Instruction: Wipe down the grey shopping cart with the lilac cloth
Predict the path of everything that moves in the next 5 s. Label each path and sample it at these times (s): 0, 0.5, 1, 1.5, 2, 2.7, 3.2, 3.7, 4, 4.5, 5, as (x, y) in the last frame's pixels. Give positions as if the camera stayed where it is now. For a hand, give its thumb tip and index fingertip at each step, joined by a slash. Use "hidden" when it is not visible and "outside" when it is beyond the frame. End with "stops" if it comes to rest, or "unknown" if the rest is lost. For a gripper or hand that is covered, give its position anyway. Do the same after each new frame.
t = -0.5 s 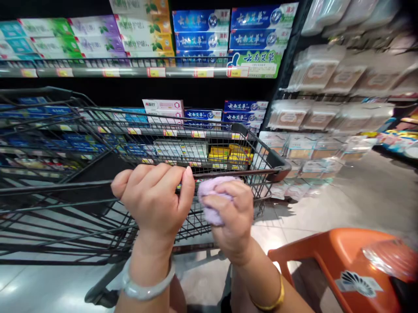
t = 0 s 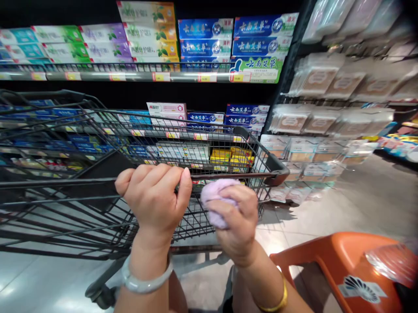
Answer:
lilac cloth: (217, 200) (227, 194) (239, 192) (229, 194) (230, 195) (222, 198) (231, 181) (262, 177) (266, 182) (258, 169) (252, 168)
grey shopping cart: (124, 187) (132, 180) (139, 178) (131, 178) (129, 179) (135, 176) (83, 186) (60, 199) (62, 194) (75, 191) (74, 193)
left hand: (188, 172)/(182, 184) (201, 174)/(204, 168) (201, 171)/(200, 171) (199, 171)/(198, 171) (198, 172)/(197, 171) (197, 170)/(196, 171) (190, 171)/(190, 175) (187, 177)/(184, 183) (222, 175)/(212, 184) (256, 187)/(234, 194) (247, 189)/(230, 198)
right hand: (220, 201)/(213, 202) (222, 197)/(219, 198) (229, 196)/(226, 196) (221, 201)/(213, 201) (223, 202)/(217, 202) (218, 204)/(210, 203) (237, 189)/(226, 183) (272, 183)/(256, 181) (277, 186)/(260, 184) (268, 178)/(253, 176) (258, 172)/(247, 173)

